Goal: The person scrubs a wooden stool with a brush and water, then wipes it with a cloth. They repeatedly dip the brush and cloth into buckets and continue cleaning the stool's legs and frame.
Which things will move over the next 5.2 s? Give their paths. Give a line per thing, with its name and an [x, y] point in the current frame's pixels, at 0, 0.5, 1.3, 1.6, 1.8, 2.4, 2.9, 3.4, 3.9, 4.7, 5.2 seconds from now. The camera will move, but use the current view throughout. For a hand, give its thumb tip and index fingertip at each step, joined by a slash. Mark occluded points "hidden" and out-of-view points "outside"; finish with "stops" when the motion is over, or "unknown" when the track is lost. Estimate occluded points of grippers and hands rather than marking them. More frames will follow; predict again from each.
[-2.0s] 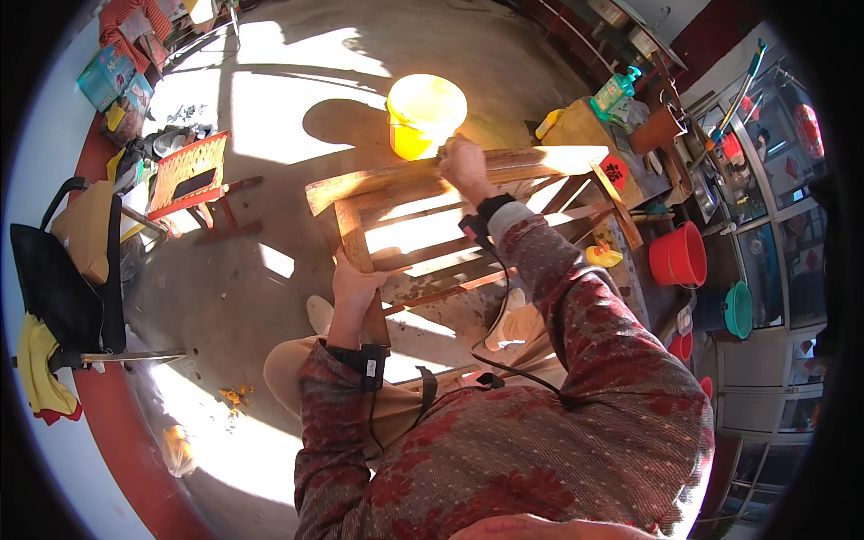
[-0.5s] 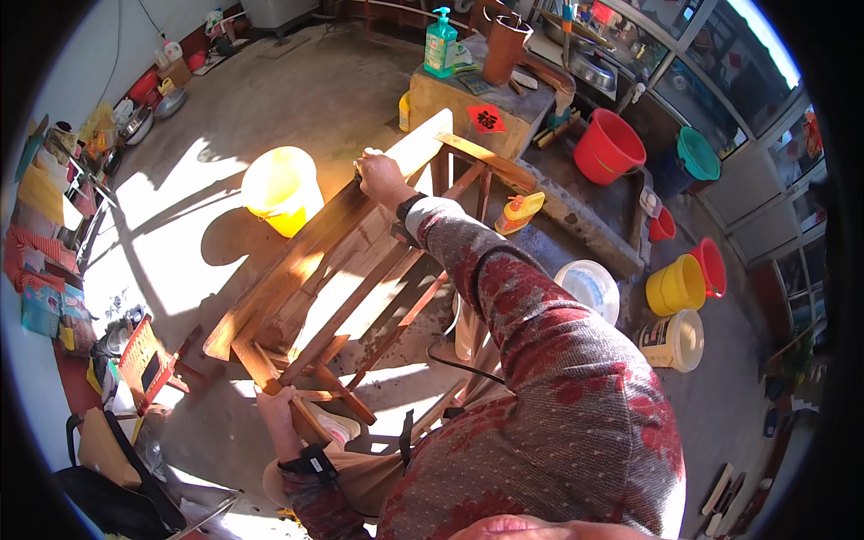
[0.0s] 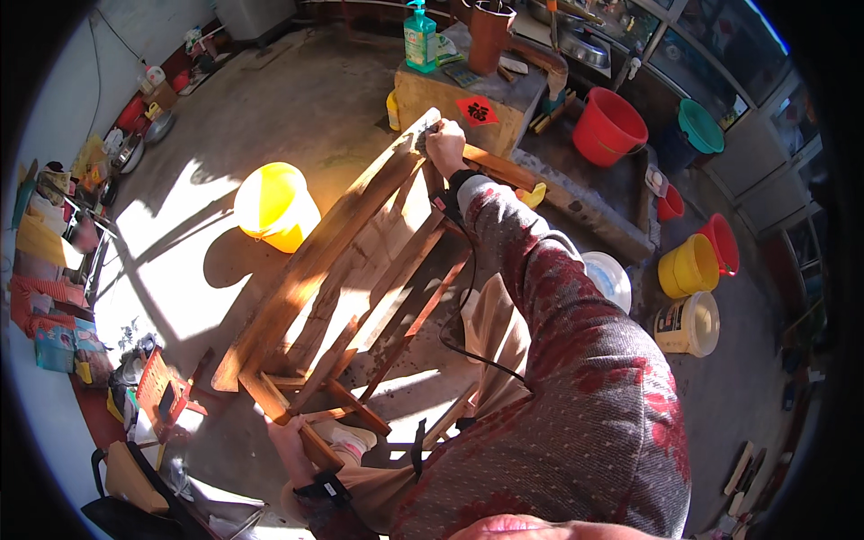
wooden stool with slatted frame: [367, 281] [371, 270] [365, 288] [364, 287] [361, 294] [360, 297] [359, 299] [358, 297] [358, 298] [358, 300] [367, 291]
steel wool scrubber: [431, 131] [355, 186] [414, 154] [300, 267] [369, 198] [379, 191] [342, 222] [323, 245] [290, 291] [390, 213] [383, 221]
left hand: [299, 418]/[281, 403] [292, 416]/[275, 396] [303, 420]/[286, 407] [296, 414]/[283, 402] [301, 413]/[285, 400] [302, 413]/[283, 400] [304, 414]/[287, 401] [304, 413]/[289, 402] [301, 410]/[288, 400] [300, 406]/[288, 399] [252, 432]/[214, 420]
right hand: [431, 127]/[433, 127] [366, 191]/[362, 190] [413, 154]/[412, 158] [308, 269]/[306, 261] [378, 196]/[379, 194] [384, 184]/[384, 188] [352, 223]/[352, 219] [335, 247]/[332, 237] [301, 287]/[297, 281] [392, 210]/[388, 197] [389, 212]/[393, 213]

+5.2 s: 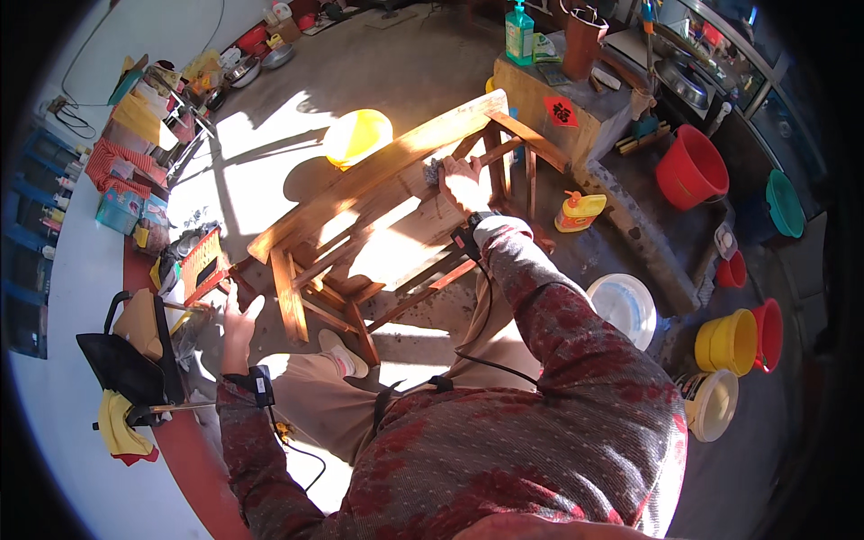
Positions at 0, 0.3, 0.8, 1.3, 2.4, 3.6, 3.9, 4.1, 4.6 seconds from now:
wooden stool with slatted frame: [402, 227] [407, 220] [420, 207] [422, 202] [446, 199] [431, 205] [430, 200] [428, 197] [421, 206]
steel wool scrubber: [435, 173] [425, 171] [426, 170] [501, 135] [518, 395] [521, 402] [529, 395] [534, 392] [544, 325]
left hand: [259, 300]/[235, 282] [209, 352]/[190, 343] [311, 248]/[285, 220] [397, 214]/[381, 217] [398, 211]/[380, 212] [405, 216]/[381, 219] [410, 219]/[386, 219] [410, 219]/[388, 219] [413, 221]/[397, 218]
right hand: [442, 168]/[445, 170] [435, 165]/[437, 165] [436, 168]/[439, 170] [512, 143]/[506, 137] [515, 405]/[515, 405] [516, 417]/[519, 413] [523, 415]/[525, 411] [529, 408]/[531, 404] [550, 395]/[552, 391]

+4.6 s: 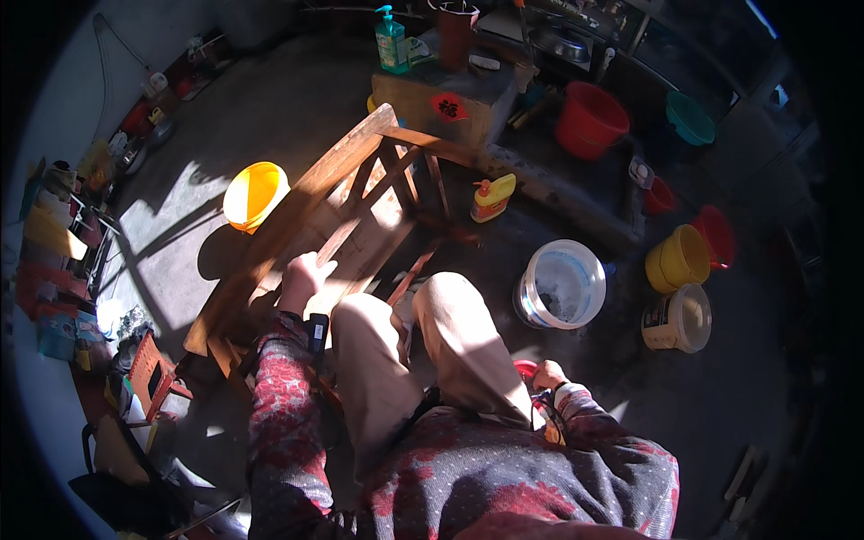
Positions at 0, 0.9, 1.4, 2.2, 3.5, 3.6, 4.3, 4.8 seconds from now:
wooden stool with slatted frame: [337, 246] [329, 243] [320, 245] [325, 249] [328, 252] [328, 252] [327, 238] [326, 230]
steel wool scrubber: [497, 316] [443, 147] [394, 123] [397, 121] hidden hidden [386, 118] [356, 139]
left hand: [334, 263]/[317, 266] [340, 266]/[325, 276] [347, 275]/[329, 281] [349, 281]/[336, 287] [343, 277]/[327, 279] [344, 277]/[329, 280] [344, 279]/[326, 277] [338, 265]/[328, 270]
right hand: [530, 377]/[529, 373] [448, 146]/[443, 139] [395, 124]/[399, 121] [395, 128]/[401, 126] [317, 213]/[319, 212] [316, 217]/[317, 215] [380, 126]/[391, 125] [359, 144]/[362, 142]

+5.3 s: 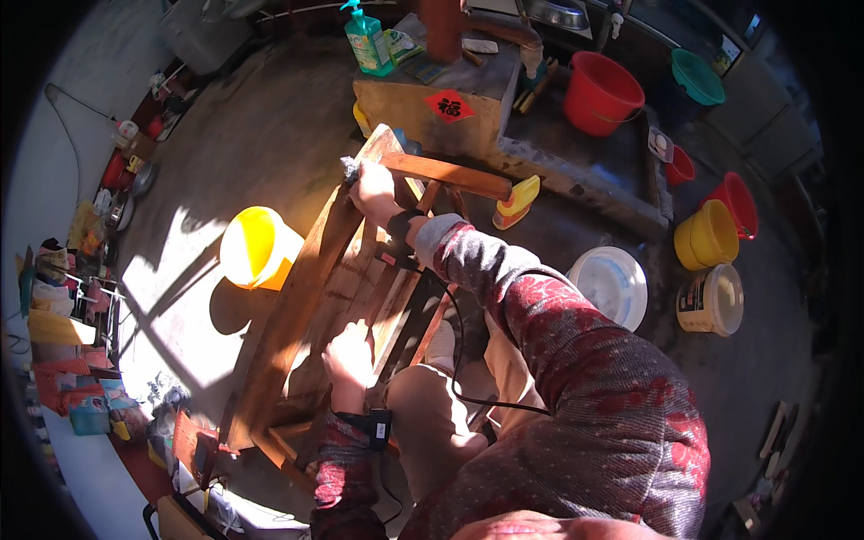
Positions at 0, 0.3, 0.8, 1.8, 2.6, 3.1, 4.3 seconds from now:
steel wool scrubber: [351, 169] [390, 124] [376, 132] [335, 196] [365, 149] [377, 140] [376, 143]
right hand: [361, 173]/[363, 165] [392, 135]/[395, 132] [382, 141]/[386, 134] [355, 193]/[353, 187] [376, 158]/[377, 149] stops

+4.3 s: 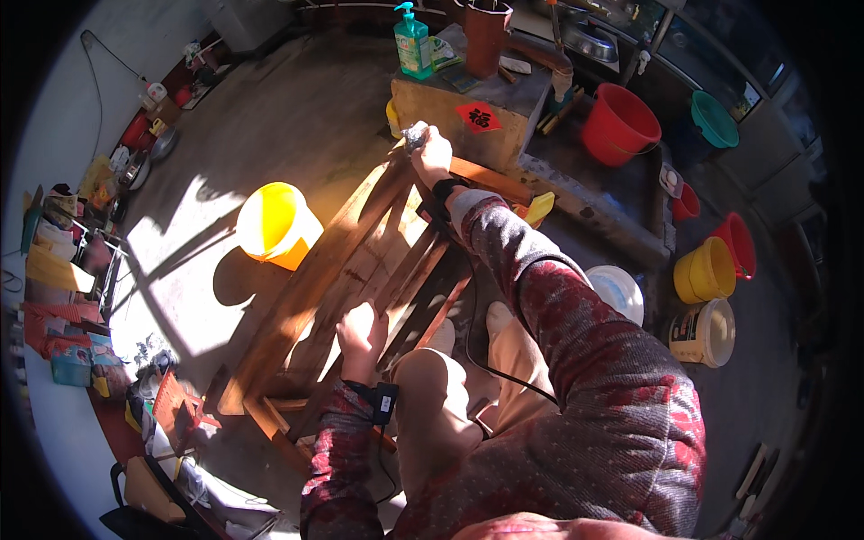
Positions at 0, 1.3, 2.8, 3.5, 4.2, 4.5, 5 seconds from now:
wooden stool with slatted frame: [362, 281] [374, 282] [386, 274] [377, 281] [368, 279] stops
steel wool scrubber: [413, 138] [569, 236] [542, 417] [547, 351] [541, 203] [437, 119] [419, 129]
left hand: [382, 315]/[371, 316] [373, 305]/[362, 308] [368, 304]/[353, 305] [378, 302]/[362, 301] [394, 298]/[371, 307] [397, 308]/[374, 314] [398, 311]/[375, 319]
right hand: [413, 148]/[415, 140] [564, 253]/[566, 235] [538, 428]/[541, 417] [553, 418]/[552, 407] [552, 208]/[537, 192] [440, 122]/[443, 121] [424, 141]/[424, 131]

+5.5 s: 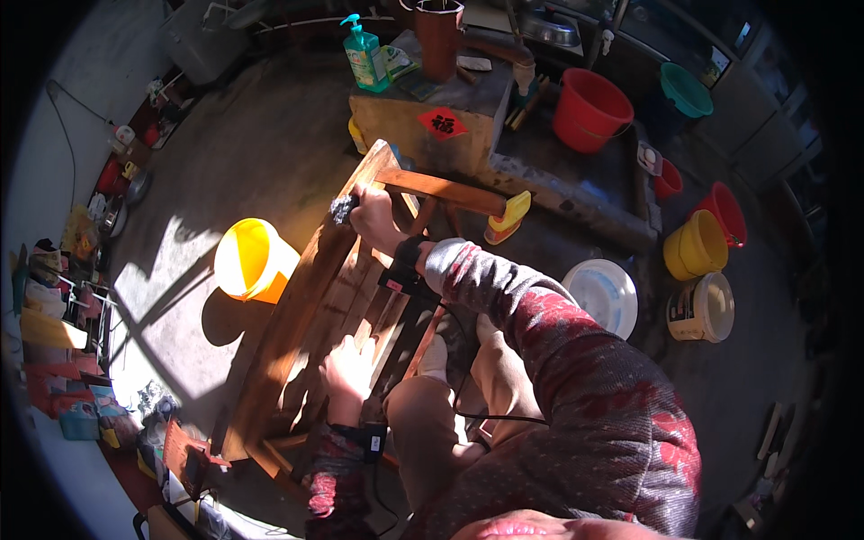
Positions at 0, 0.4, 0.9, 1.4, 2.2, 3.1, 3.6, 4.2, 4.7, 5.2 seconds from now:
wooden stool with slatted frame: [344, 308] [343, 307] [344, 307] [346, 311] [350, 316] [340, 342] [348, 351] [338, 358] stops
steel wool scrubber: [344, 208] [343, 209] [354, 190] [362, 174] [317, 253] [349, 247] [365, 244] [289, 281] [295, 253] [312, 251]
left hand: [373, 340]/[352, 349] [370, 344]/[351, 349] [372, 339]/[351, 350] [382, 341]/[359, 351] [377, 337]/[358, 345] [375, 336]/[361, 336] [353, 378]/[329, 375] [319, 419]/[314, 418] [320, 415]/[316, 414] [319, 411]/[318, 411]
right hand: [360, 197]/[360, 194] [351, 213]/[350, 206] [357, 195]/[354, 190] [367, 180]/[369, 175] [332, 261]/[328, 254] [286, 324]/[288, 308] [373, 247]/[369, 237] [294, 286]/[296, 281] [301, 265]/[306, 264] [306, 256]/[311, 257]

